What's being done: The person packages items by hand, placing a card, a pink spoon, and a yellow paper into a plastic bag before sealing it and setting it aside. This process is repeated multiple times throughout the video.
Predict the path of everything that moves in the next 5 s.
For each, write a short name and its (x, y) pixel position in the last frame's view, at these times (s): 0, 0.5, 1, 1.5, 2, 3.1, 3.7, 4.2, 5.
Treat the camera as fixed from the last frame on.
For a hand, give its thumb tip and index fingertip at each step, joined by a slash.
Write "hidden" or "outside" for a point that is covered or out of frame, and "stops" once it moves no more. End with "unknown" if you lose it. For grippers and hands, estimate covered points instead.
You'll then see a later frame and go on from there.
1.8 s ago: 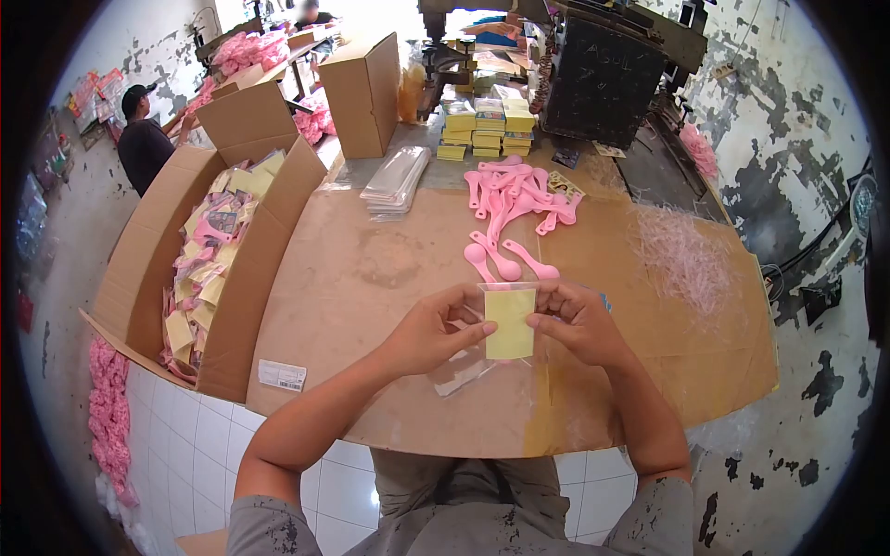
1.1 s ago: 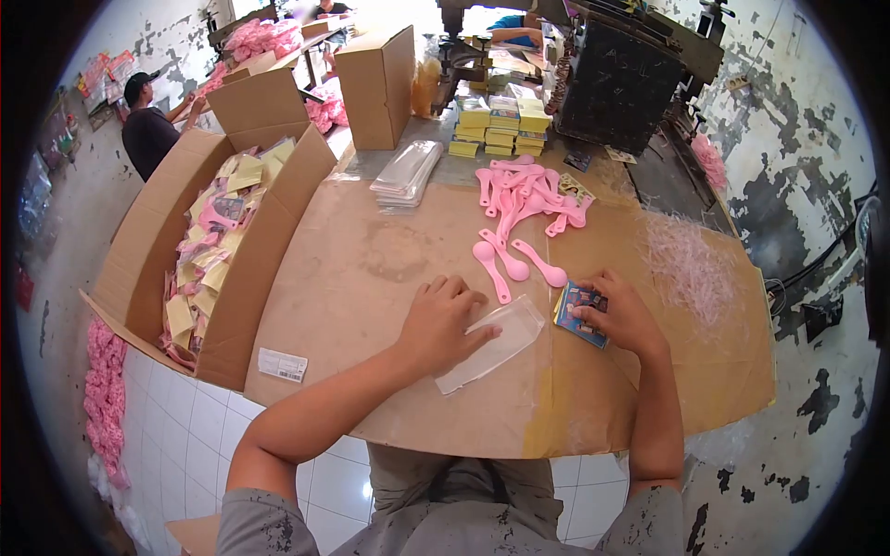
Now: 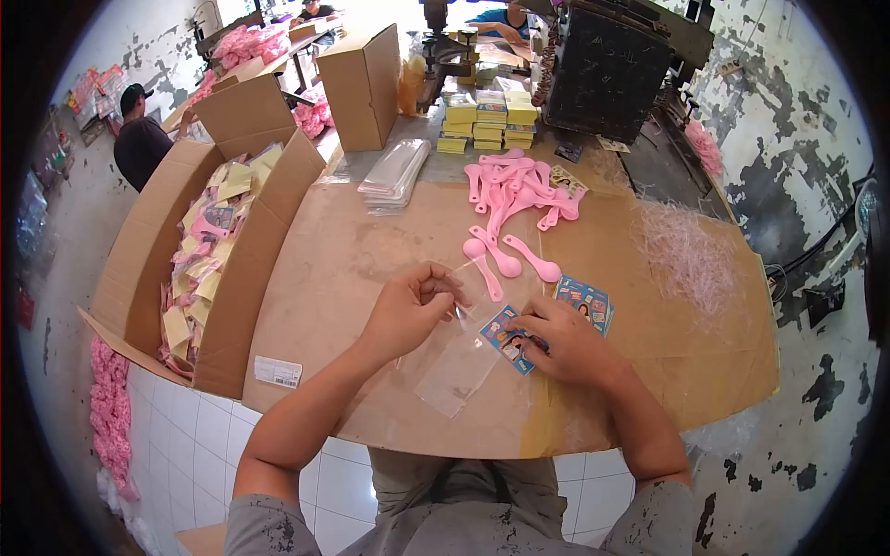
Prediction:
clear plastic bag: (448, 322) (455, 353) (463, 358) (444, 365) (428, 369) (336, 410) (346, 416) (410, 392) (486, 356)
blue picture card with yellow back: (512, 338) (531, 302) (504, 318) (465, 348) (470, 349) (471, 358) (475, 381) (482, 378) (495, 355)
pink plastic spoon: (533, 259) (533, 259) (533, 259) (524, 253) (509, 275) (467, 346) (473, 345) (483, 344) (493, 318)
left hand: (454, 294)/(463, 287) (481, 322)/(483, 323) (491, 337)/(492, 332) (485, 324)/(490, 315) (486, 325)/(491, 303) (474, 319)/(475, 266) (477, 330)/(488, 288) (479, 334)/(492, 289) (483, 310)/(494, 297)
right hand: (528, 344)/(514, 329) (547, 301)/(541, 276) (528, 309)/(522, 290) (528, 255)/(519, 236) (518, 261)/(520, 217) (507, 318)/(493, 312) (502, 301)/(494, 283) (561, 266)/(568, 259) (649, 253)/(646, 235)

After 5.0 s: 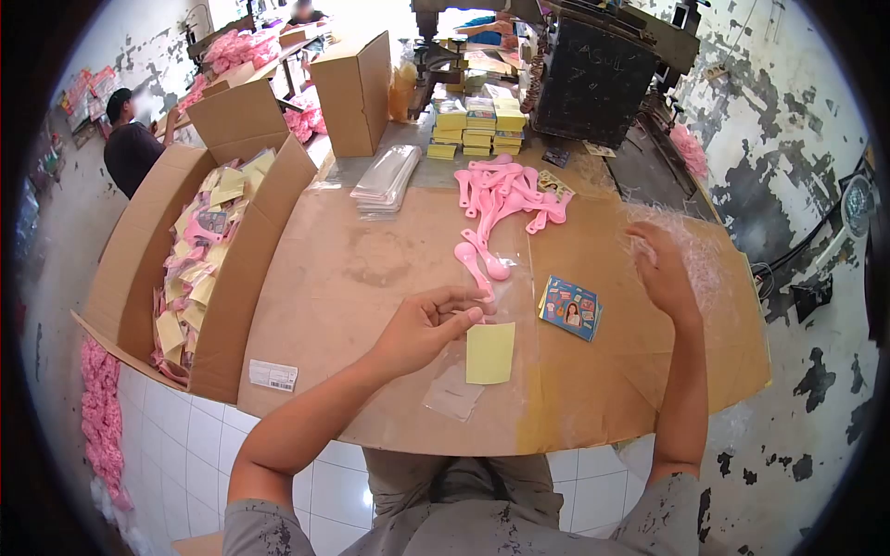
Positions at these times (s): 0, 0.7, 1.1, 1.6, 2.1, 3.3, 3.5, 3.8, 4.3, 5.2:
clear plastic bag: (489, 342) (491, 341) (495, 343) (492, 337) (489, 314) hidden hidden hidden hidden hidden
blue picture card with yellow back: (489, 353) (491, 347) (495, 350) (492, 344) (489, 318) hidden hidden hidden hidden hidden
clear plastic bag: (455, 392) (455, 392) (455, 392) (455, 392) (455, 392) (464, 355) (466, 365) (455, 360) (456, 342) (462, 366)
blue picture card with yellow back: (570, 307) (570, 307) (570, 307) (570, 307) hidden (529, 298) (505, 327) (470, 330) (438, 339) (456, 359)
pink plastic spoon: (488, 257) (488, 257) (488, 257) (488, 257) (488, 257) (488, 257) (488, 257) (488, 257) (510, 271) (503, 298)
left hand: (477, 309)/(487, 297) (469, 306)/(481, 299) (469, 309)/(483, 302) (468, 308)/(480, 295) (469, 319)/(475, 302) (479, 324)/(477, 293) (484, 345)/(488, 304) (477, 326)/(475, 287) (468, 314)/(473, 295) (477, 319)/(488, 312)
right hand: (636, 253)/(632, 236) (515, 310)/(510, 301) (525, 314)/(514, 306) (517, 318)/(509, 290) (532, 306)/(523, 282) (543, 303)/(535, 280) (522, 321)/(510, 296) (507, 312)/(501, 310) (507, 279)/(504, 260) (519, 283)/(518, 253)

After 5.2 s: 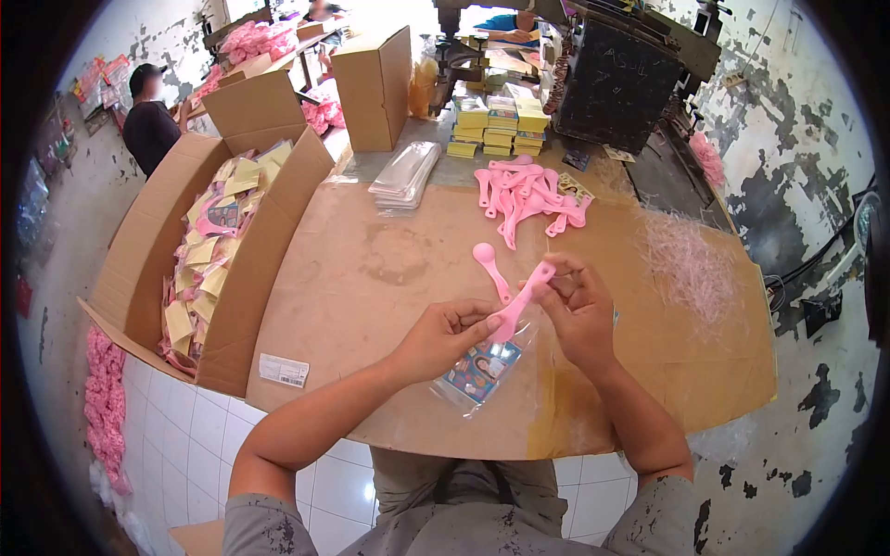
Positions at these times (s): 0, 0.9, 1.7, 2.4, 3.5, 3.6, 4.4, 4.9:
clear plastic bag: (478, 370) (506, 347) (492, 379) (501, 362) (512, 346) (512, 346) (509, 344) (474, 348)
blue picture card with yellow back: (481, 367) (510, 357) (490, 391) (501, 375) (512, 351) (513, 351) (509, 347) (476, 352)
pink plastic spoon: (521, 302) (499, 339) (502, 337) (504, 335) hidden hidden (505, 386) (485, 398)
left hand: (496, 323)/(506, 316) (503, 349)/(515, 303) (498, 350)/(500, 329) (492, 324)/(503, 294) (489, 320)/(500, 309) (487, 324)/(501, 312) (487, 317)/(499, 307) (452, 353)/(459, 330)
right hand: (540, 288)/(541, 258) (532, 323)/(525, 302) (504, 328)/(501, 313) (697, 271)/(702, 244) (541, 320)/(531, 315) (543, 320)/(532, 315) (533, 326)/(526, 297) (527, 356)/(516, 318)

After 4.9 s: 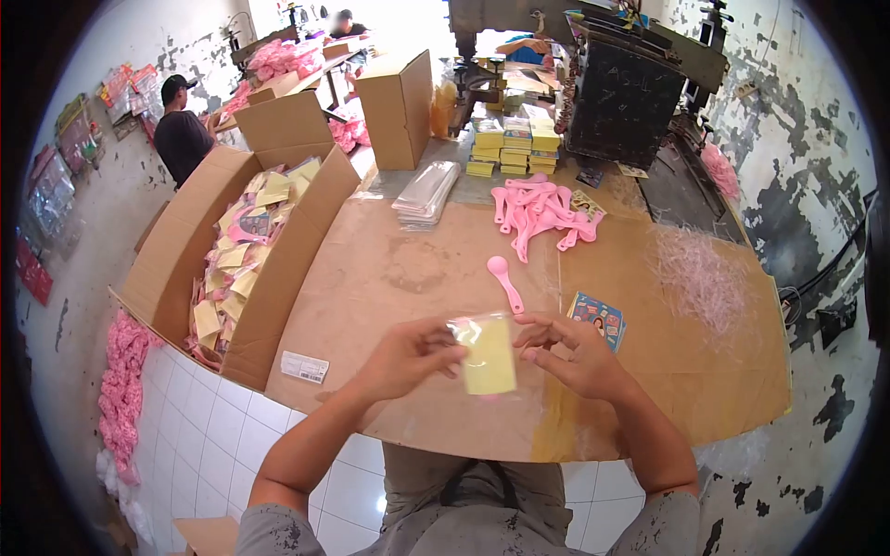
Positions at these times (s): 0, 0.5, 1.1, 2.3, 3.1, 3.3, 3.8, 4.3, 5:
clear plastic bag: (485, 354) (196, 258) stops
blue picture card with yellow back: (487, 357) (196, 258) stops
small bunch of clear plastic bags: hidden hidden (441, 189) (434, 190) (401, 331) (541, 355) (525, 355) (494, 362) (494, 362)
left hand: (461, 352)/(469, 333) (368, 228)/(365, 217) (430, 209)/(413, 204) (412, 198)/(407, 190) (395, 308)/(403, 316) (499, 315)/(510, 325) (525, 337)/(533, 295) (510, 325)/(503, 310) (514, 318)/(514, 297)
right hand: (529, 357)/(520, 322) (548, 374)/(543, 356) (549, 382)/(538, 364) (548, 384)/(539, 368) (546, 383)/(539, 368) (549, 376)/(546, 356) (555, 364)/(552, 343) (606, 312)/(612, 295) (602, 311)/(606, 301)

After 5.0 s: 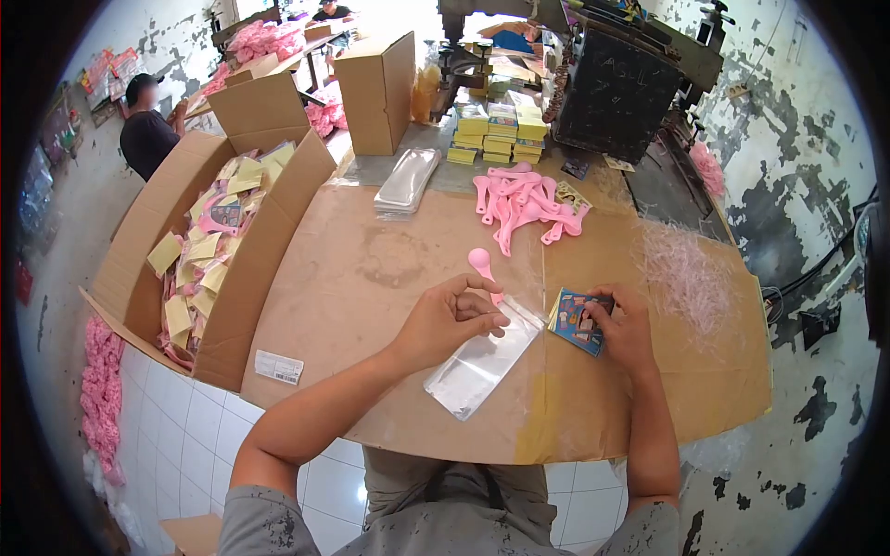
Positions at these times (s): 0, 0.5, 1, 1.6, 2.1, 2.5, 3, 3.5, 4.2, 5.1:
pink plastic spoon: (484, 270) (484, 270) (484, 270) (484, 270) (484, 270) (478, 249) (545, 296) (537, 326) (517, 353) hidden
clear plastic bag: (483, 353) (482, 348) (490, 340) (488, 345) (479, 315) (478, 297) (483, 338) (489, 363) (508, 340) (493, 367)
blue picture card with yellow back: (578, 320) (566, 312) (548, 316) (496, 335) (484, 313) (480, 293) (489, 330) (488, 364) hidden (492, 377)
left hand: (499, 319)/(499, 296) (503, 333)/(507, 301) (505, 334)/(509, 290) (497, 318)/(490, 271) (488, 303)/(484, 264) (474, 283)/(473, 250) (498, 315)/(503, 300) (508, 341)/(516, 327) (503, 341)/(517, 297) (498, 347)/(509, 300)
right hand: (589, 310)/(593, 299) (576, 300)/(577, 289) (561, 303)/(556, 291) (522, 338)/(523, 312) (511, 287)/(512, 279) (491, 273)/(486, 244) (563, 295)/(554, 288) (553, 323)/(532, 301) (535, 332)/(533, 319) (517, 319)/(521, 296)

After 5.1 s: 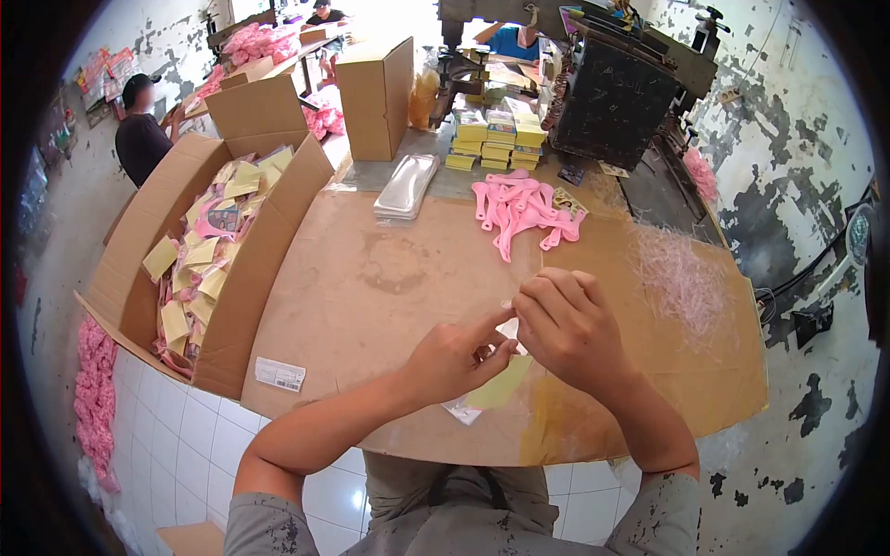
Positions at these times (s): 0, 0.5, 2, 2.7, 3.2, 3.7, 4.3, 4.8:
clear plastic bag: (501, 371) (505, 361) (520, 356) (519, 345) (520, 336) (211, 186) hidden hidden
blue picture card with yellow back: (498, 381) (503, 374) (520, 362) (519, 346) (520, 335) (209, 190) hidden hidden
blue picture card with yellow back: (578, 330) (578, 330) (578, 330) (578, 330) (578, 330) (578, 330) (592, 315) (560, 334)
clear plastic bag: hidden hidden hidden hidden hidden (486, 362) (486, 363) (478, 335)
left hand: (503, 351)/(515, 306) (506, 335)/(519, 301) (507, 328)/(518, 318) (500, 324)/(510, 312) (505, 327)/(507, 313) (237, 213)/(268, 185) (496, 330)/(493, 314) (480, 300)/(480, 296)
right hand: (524, 323)/(528, 301) (669, 286)/(664, 282) (546, 326)/(538, 321) (538, 335)/(530, 310) (543, 330)/(536, 304) (597, 302)/(598, 282) (583, 326)/(581, 316) (556, 346)/(552, 338)

